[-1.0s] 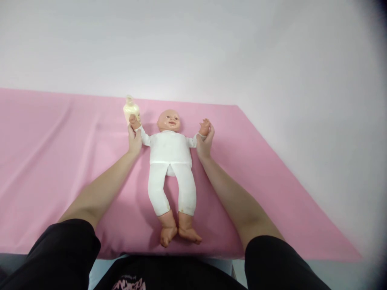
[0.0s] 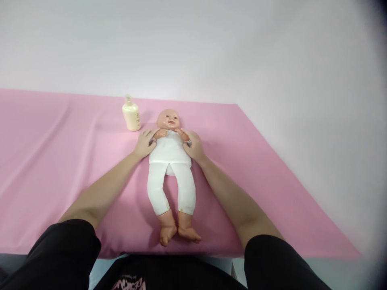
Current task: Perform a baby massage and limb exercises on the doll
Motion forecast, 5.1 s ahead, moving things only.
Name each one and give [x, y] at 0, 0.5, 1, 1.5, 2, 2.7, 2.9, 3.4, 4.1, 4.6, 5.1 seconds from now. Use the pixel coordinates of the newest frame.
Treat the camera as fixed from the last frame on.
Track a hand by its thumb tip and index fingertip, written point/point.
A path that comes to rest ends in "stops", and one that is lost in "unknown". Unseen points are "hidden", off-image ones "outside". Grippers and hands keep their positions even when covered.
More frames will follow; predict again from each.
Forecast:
left hand: [154, 141]/[159, 129] [154, 142]/[160, 130] [145, 130]/[138, 119] [130, 128]/[125, 124] [157, 141]/[160, 129] [150, 133]/[145, 119] [137, 126]/[129, 119] unknown
right hand: [186, 143]/[180, 130] [185, 144]/[178, 132] [194, 134]/[203, 121] [208, 134]/[217, 127] [186, 141]/[185, 128] [192, 136]/[200, 122] [201, 133]/[213, 123] [199, 132]/[211, 122] [189, 136]/[193, 123] [191, 136]/[199, 126] [189, 139]/[194, 128]

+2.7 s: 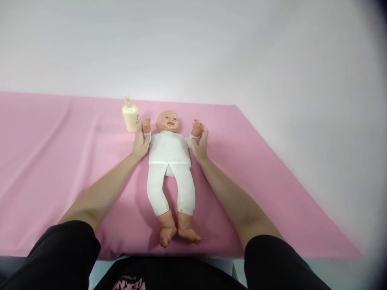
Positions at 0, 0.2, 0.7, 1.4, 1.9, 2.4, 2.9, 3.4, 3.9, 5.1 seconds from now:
left hand: [150, 135]/[145, 121] [137, 127]/[129, 121] unknown
right hand: [191, 137]/[200, 123] [201, 135]/[212, 124] [198, 134]/[210, 123] [188, 137]/[192, 124] [190, 137]/[198, 127] [189, 140]/[193, 129] [190, 136]/[195, 124] [188, 138]/[190, 125] [187, 138]/[199, 123] [189, 135]/[191, 124]

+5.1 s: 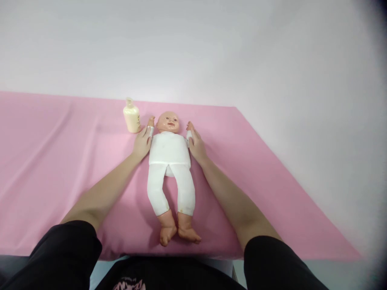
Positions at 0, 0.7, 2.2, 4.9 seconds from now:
left hand: [152, 136]/[151, 126] [153, 137]/[142, 120] [152, 135]/[151, 127] [156, 156]/[162, 147]
right hand: [190, 136]/[191, 125] [186, 138]/[201, 124] [189, 135]/[195, 125] [186, 159]/[180, 150]

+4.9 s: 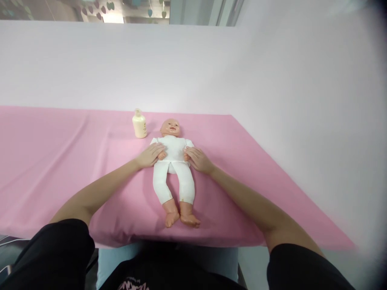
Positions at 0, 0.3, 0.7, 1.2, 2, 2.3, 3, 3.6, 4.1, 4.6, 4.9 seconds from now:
left hand: [160, 157]/[166, 149] [158, 137]/[159, 129] [156, 130]/[156, 131] [154, 128]/[155, 128] [158, 155]/[163, 148] [157, 134]/[157, 129] [156, 128]/[156, 134] [158, 157]/[162, 151] [154, 127]/[155, 126] [156, 130]/[156, 134] [157, 130]/[157, 128]
right hand: [188, 159]/[182, 152] [185, 135]/[186, 127] [185, 129]/[183, 131] [189, 127]/[188, 127] [187, 156]/[182, 149] [186, 133]/[185, 126] [187, 127]/[185, 130] [191, 161]/[185, 154] [185, 130]/[185, 122] [185, 129]/[183, 133] [187, 130]/[187, 124]

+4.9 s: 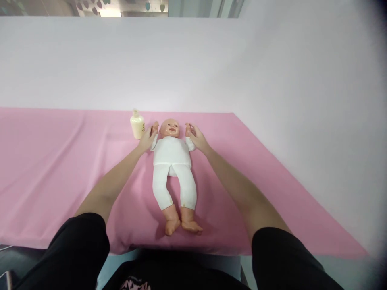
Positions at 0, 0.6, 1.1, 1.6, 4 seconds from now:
left hand: [156, 130]/[156, 128] [158, 155]/[161, 147] [155, 130]/[156, 131] [157, 127]/[158, 131] [130, 138]/[130, 139]
right hand: [187, 130]/[187, 124] [188, 155]/[183, 147] [188, 129]/[187, 129] [188, 128]/[187, 129] [197, 220]/[188, 216]

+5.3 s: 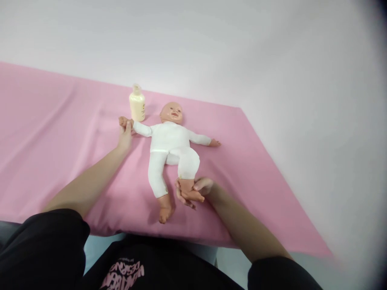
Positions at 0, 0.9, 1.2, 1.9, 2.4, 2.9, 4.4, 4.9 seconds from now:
left hand: [131, 120]/[128, 117] [137, 123]/[129, 116] [159, 148]/[162, 140] [142, 125]/[134, 118] [128, 122]/[126, 122] [137, 122]/[129, 117] [130, 121]/[127, 122] [129, 119]/[129, 121]
right hand: [195, 188]/[179, 188] [211, 215]/[189, 217] [212, 167]/[197, 180] [203, 179]/[186, 188] [197, 213]/[180, 211] [207, 200]/[187, 204] [196, 212]/[175, 208] [202, 215]/[178, 210]

